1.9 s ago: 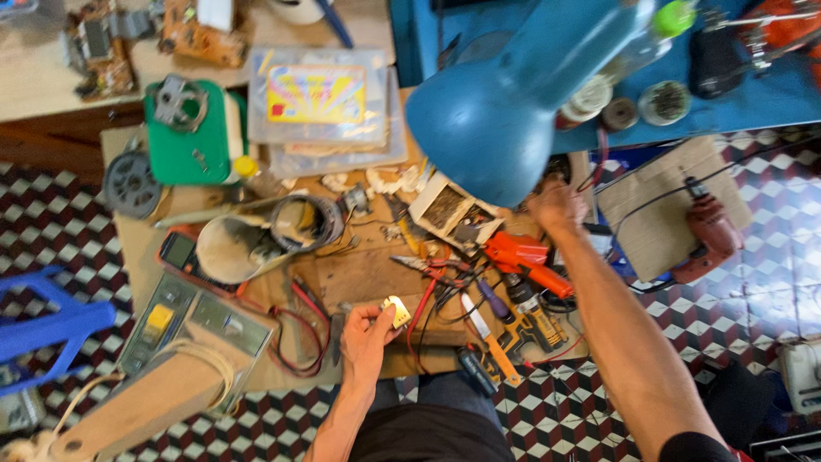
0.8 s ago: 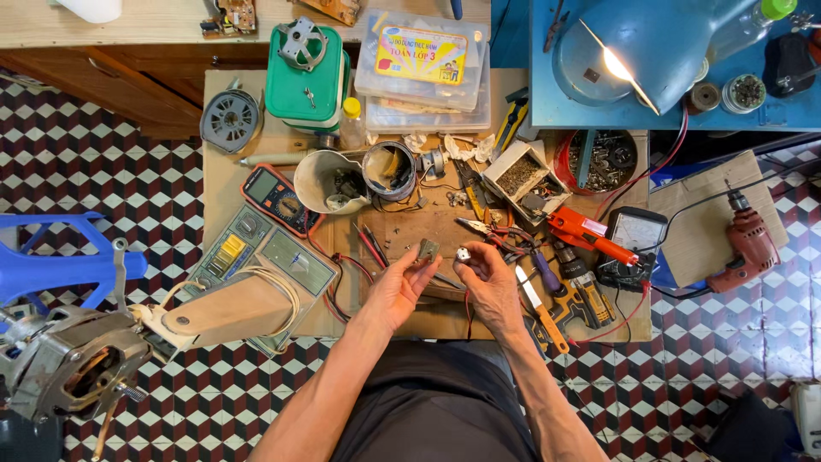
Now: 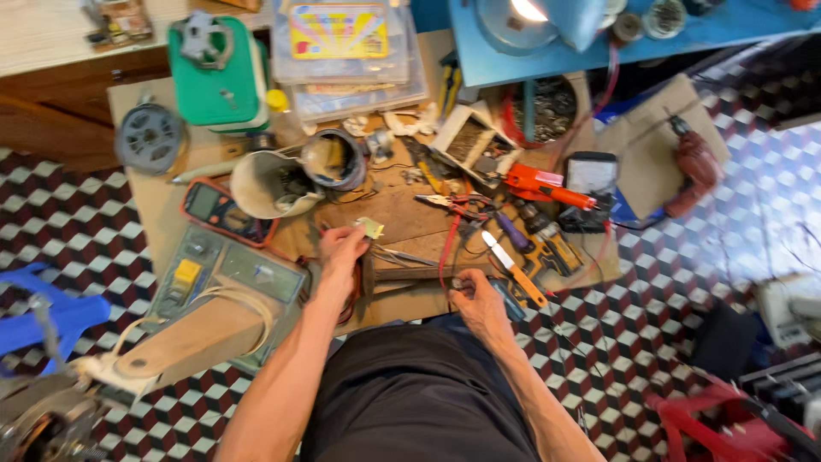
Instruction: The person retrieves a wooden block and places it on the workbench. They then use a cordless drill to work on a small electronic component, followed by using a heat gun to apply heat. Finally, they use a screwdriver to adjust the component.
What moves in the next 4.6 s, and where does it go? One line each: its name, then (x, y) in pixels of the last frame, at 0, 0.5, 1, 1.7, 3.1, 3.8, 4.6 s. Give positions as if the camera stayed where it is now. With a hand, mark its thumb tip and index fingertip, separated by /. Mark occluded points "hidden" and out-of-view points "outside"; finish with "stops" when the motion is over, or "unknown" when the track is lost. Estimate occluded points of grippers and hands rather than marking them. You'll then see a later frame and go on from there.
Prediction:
small brass-colored metal bracket: (369, 227) (387, 226) (387, 226) (387, 226) (387, 226) (387, 226) hidden
small round metal part: (457, 284) (439, 239) (426, 232) (426, 232) (426, 232) (426, 232) hidden
thin metal pin: hidden hidden hidden hidden (419, 284) (640, 306) outside
left hand: (364, 229)/(357, 230) (349, 258)/(347, 260) (354, 281)/(353, 275) (414, 224)/(410, 221) (408, 281)/(414, 282) (553, 276)/(553, 284) outside
right hand: (452, 292)/(459, 279) (431, 245)/(438, 233) (436, 249)/(440, 220) (466, 277)/(479, 259) (430, 291)/(430, 294) (603, 324)/(602, 315) outside

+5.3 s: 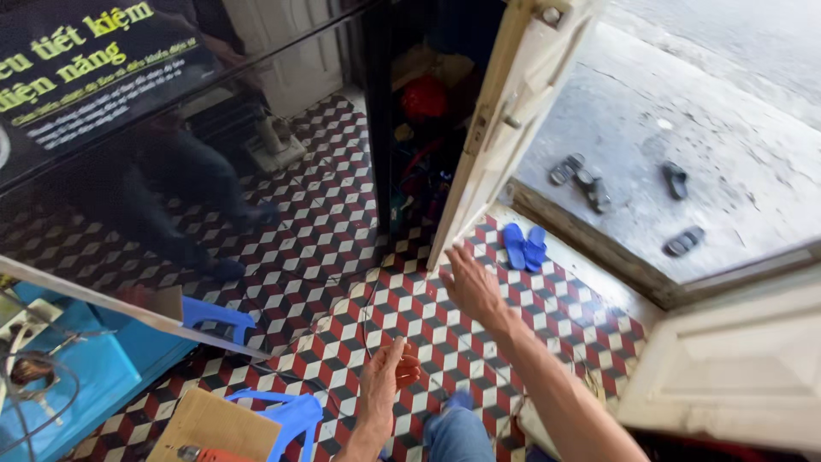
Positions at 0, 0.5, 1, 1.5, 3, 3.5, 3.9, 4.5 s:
rectangular wooden block: hidden hidden hidden hidden (438, 123) (455, 144) (430, 133) (418, 127)
cream paneled wooden door: (513, 109) (491, 32) (489, 8) outside outside outside outside outside
left hand: (397, 340)/(409, 354) (418, 231)/(432, 238) (417, 188)/(429, 197) (421, 167)/(419, 167) (417, 144)/(419, 148) (422, 151)/(424, 155) (421, 131)/(419, 135) (414, 134)/(410, 137)
right hand: (445, 277)/(451, 251) (431, 150)/(433, 152) (459, 151)/(458, 133) (493, 123)/(499, 107) (442, 121)/(445, 118) (485, 120)/(478, 138) (605, 94)/(620, 91) (573, 23)/(575, 19)

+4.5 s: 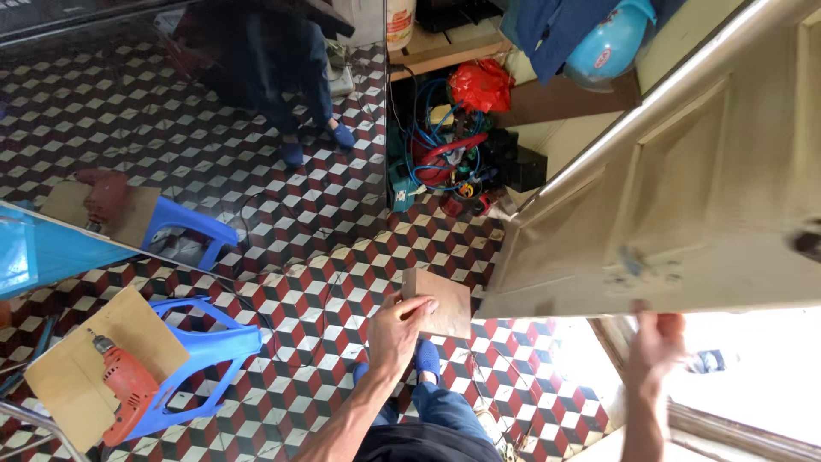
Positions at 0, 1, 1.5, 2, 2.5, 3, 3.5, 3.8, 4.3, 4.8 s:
rectangular wooden block: (437, 303) outside outside outside outside outside outside outside outside outside
left hand: (428, 309)/(426, 303) outside outside outside outside outside outside outside outside outside
right hand: (643, 306)/(648, 301) outside outside outside outside outside outside outside outside outside

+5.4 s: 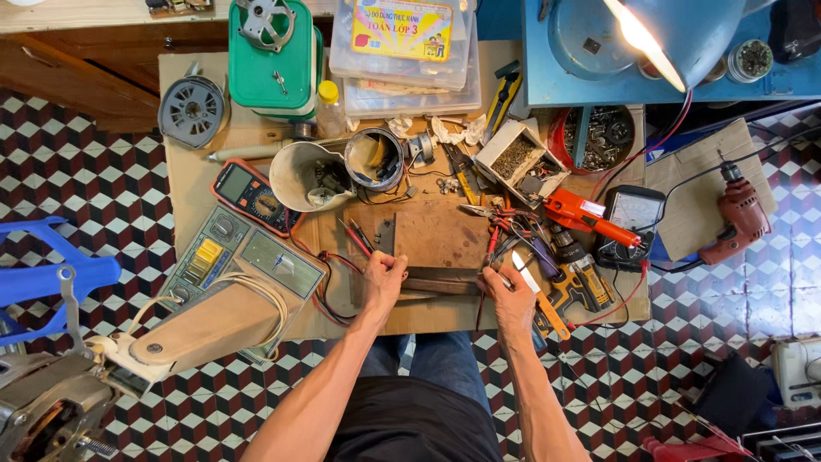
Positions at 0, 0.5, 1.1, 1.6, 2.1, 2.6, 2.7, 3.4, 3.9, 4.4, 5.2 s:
small brass-colored metal bracket: (467, 240) (447, 237) (455, 232) (455, 232) (455, 226) (437, 220) (426, 220) stops
thin metal pin: hidden hidden hidden (443, 249) (487, 250) (466, 217) (454, 220) (447, 225) stops
left hand: (404, 256)/(397, 266) (411, 258)/(398, 262) (409, 263)/(406, 260) (434, 239)/(434, 241) (459, 229)/(440, 227) (427, 217)/(428, 218) (415, 217)/(419, 220) (409, 208)/(420, 213) (431, 222)/(420, 200) stops
right hand: (489, 270)/(489, 266) (443, 246)/(454, 231) (478, 239)/(480, 232) (488, 246)/(496, 230) (492, 258)/(488, 257) (474, 223)/(476, 218) (462, 223)/(464, 218) (452, 231)/(455, 224) stops

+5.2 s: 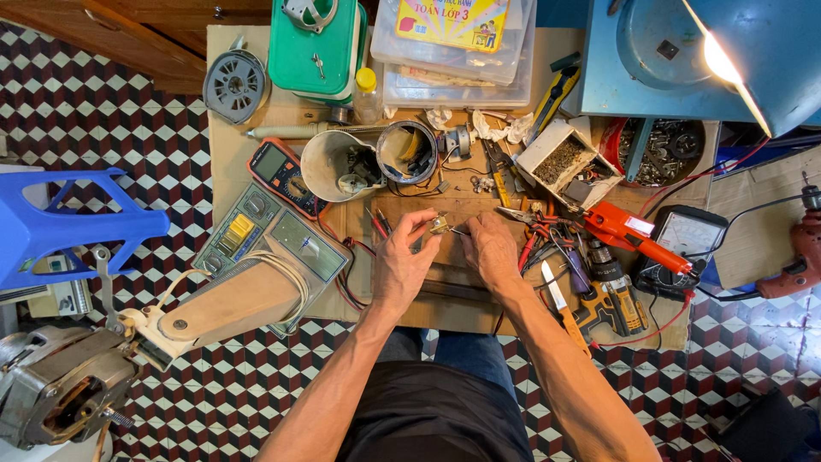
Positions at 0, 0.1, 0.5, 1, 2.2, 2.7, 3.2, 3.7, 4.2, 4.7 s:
small brass-colored metal bracket: (437, 225) (438, 225) (437, 224) (436, 224) (456, 220) (464, 226) (467, 226) (466, 229) (480, 212) (532, 171)
small round metal part: (498, 244) (498, 244) (498, 244) (498, 244) (485, 245) (482, 241) (481, 240) (483, 243) (506, 228) (547, 191)
thin metal pin: (457, 231) (457, 232) (456, 232) (457, 234) (476, 237) hidden hidden hidden hidden hidden
left hand: (439, 238)/(430, 214) (439, 238)/(430, 215) (439, 238)/(429, 214) (434, 238)/(426, 215) (450, 228)/(446, 213) (456, 233)/(454, 218) (460, 236)/(455, 219) (459, 236)/(455, 222) (473, 221)/(470, 208) (524, 180)/(519, 164)
right hand: (465, 240)/(468, 230) (464, 239)/(468, 230) (464, 238)/(468, 230) (515, 227)/(515, 223) (479, 258)/(491, 234) (481, 259)/(484, 237) (480, 258)/(482, 233) (479, 260)/(483, 235) (498, 241)/(505, 217) (539, 200)/(550, 180)

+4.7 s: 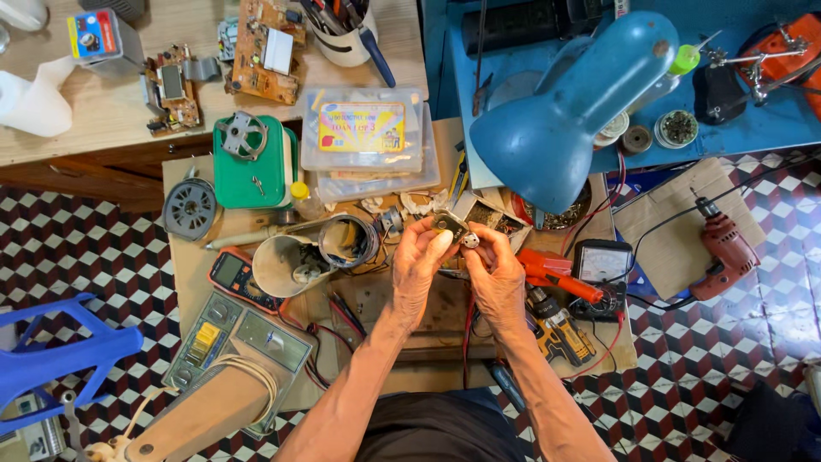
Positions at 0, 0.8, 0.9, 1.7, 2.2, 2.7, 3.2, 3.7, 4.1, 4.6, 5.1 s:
small brass-colored metal bracket: (449, 227) (455, 221) (454, 220) (454, 223) (449, 224) (451, 223) (454, 226) (454, 227) (450, 224) (467, 233) (481, 237)
left hand: (445, 236)/(442, 222) (448, 230)/(442, 209) (448, 230)/(442, 209) (446, 231)/(442, 211) (444, 231)/(439, 215) (449, 231)/(439, 220) (453, 233)/(445, 221) (453, 233)/(445, 221) (450, 235)/(448, 219) (459, 252)/(459, 231) (461, 257)/(464, 233)
right hand: (465, 249)/(471, 230) (468, 247)/(474, 229) (467, 247)/(474, 228) (467, 248)/(472, 223) (465, 251)/(470, 238) (464, 252)/(473, 240) (474, 248)/(466, 246) (468, 250)/(471, 241) (460, 262)/(464, 238) (458, 265)/(464, 239) (490, 244)/(491, 221)

